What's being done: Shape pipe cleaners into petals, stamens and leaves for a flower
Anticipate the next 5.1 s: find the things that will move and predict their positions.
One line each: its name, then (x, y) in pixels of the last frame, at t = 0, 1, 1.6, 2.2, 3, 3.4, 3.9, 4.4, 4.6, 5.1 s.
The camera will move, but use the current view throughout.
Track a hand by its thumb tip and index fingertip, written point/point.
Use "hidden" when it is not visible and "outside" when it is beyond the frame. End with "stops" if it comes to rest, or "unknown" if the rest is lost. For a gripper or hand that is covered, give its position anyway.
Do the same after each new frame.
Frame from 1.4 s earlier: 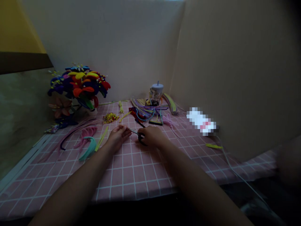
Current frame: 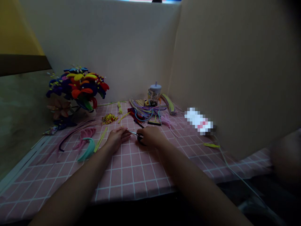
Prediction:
right hand: (141, 138)/(141, 136) (141, 139)/(141, 136) (138, 140)/(140, 137) (139, 140)/(140, 137) (140, 139)/(140, 136) (138, 140)/(140, 137) (142, 139)/(140, 137) (141, 140)/(139, 139) stops

